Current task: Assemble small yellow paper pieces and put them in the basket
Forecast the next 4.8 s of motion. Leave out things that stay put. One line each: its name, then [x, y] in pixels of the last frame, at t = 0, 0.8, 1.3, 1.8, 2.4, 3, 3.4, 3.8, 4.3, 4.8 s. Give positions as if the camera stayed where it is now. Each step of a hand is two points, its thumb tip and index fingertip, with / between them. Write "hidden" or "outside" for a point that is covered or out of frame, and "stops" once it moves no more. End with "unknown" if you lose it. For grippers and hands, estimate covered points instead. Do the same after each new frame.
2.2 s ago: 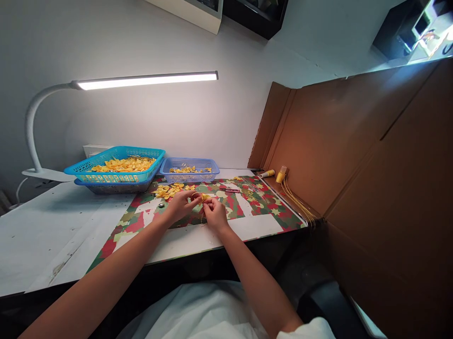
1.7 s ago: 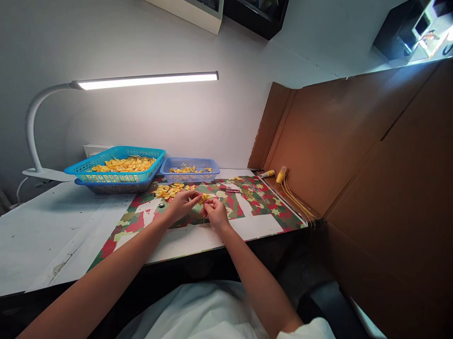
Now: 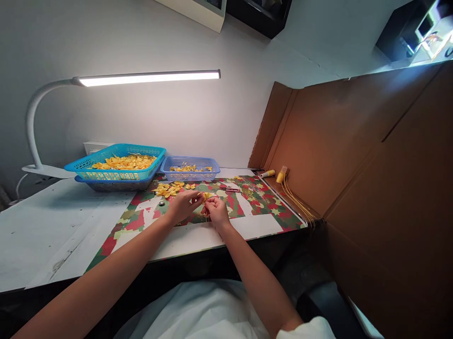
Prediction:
small yellow paper piece assembly: [206, 197] [208, 198] [207, 198] [203, 197] [205, 199] [202, 198] [204, 199] [201, 198] [202, 198] [195, 197]
right hand: [203, 200]/[206, 203] [206, 199]/[206, 201] [207, 201]/[205, 204] [205, 200]/[203, 200] [208, 199]/[206, 200] [205, 202]/[202, 200] [207, 199]/[205, 199] [209, 196]/[206, 197] [206, 196]/[208, 198] [236, 189]/[238, 190]

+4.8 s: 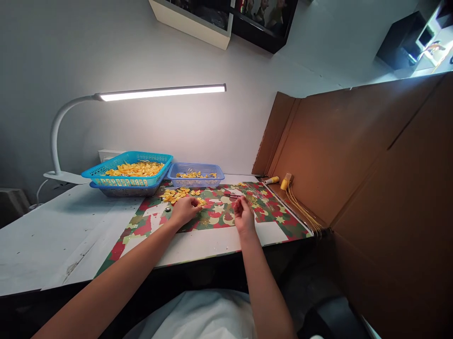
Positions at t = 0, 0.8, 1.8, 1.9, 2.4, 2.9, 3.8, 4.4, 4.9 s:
small yellow paper piece assembly: [200, 202] [201, 203] [204, 208] [203, 207] [203, 207] [201, 210] [201, 213] [198, 201] [197, 210]
left hand: [199, 205]/[198, 207] [205, 205]/[198, 205] [206, 210]/[204, 209] [206, 209]/[203, 208] [205, 210]/[206, 211] [207, 209]/[203, 213] [204, 190]/[202, 190] [189, 185]/[190, 184] [210, 207]/[208, 209]
right hand: [240, 195]/[243, 196] [238, 184]/[237, 184] [235, 171]/[231, 172] [235, 171]/[232, 172] [235, 172]/[232, 173] [228, 170]/[225, 171] [210, 182]/[207, 183] [208, 189]/[205, 191] [207, 189]/[204, 191]

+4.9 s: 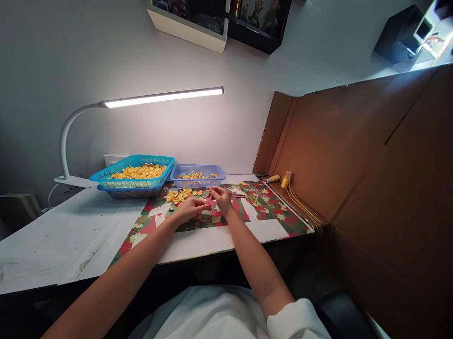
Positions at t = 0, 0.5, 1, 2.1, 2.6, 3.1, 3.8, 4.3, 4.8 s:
small yellow paper piece assembly: [200, 210] [199, 207] [199, 205] [200, 205] [204, 207] [207, 206] stops
right hand: [209, 190]/[205, 191] [204, 198]/[204, 200] [201, 199]/[198, 194] [207, 195]/[208, 198] [214, 193]/[214, 197] [216, 194]/[216, 198] [217, 193]/[217, 197] stops

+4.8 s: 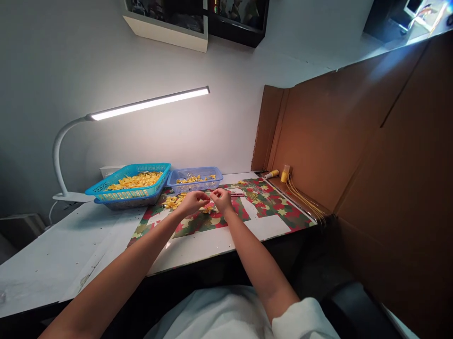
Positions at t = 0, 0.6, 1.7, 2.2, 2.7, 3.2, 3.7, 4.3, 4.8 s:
right hand: [212, 194]/[212, 197] [212, 194]/[212, 197] [212, 191]/[213, 194] [211, 191]/[212, 194] [215, 189]/[215, 192] [219, 186]/[218, 190] [229, 184]/[227, 187] [214, 197]/[212, 194] [207, 202]/[206, 204]

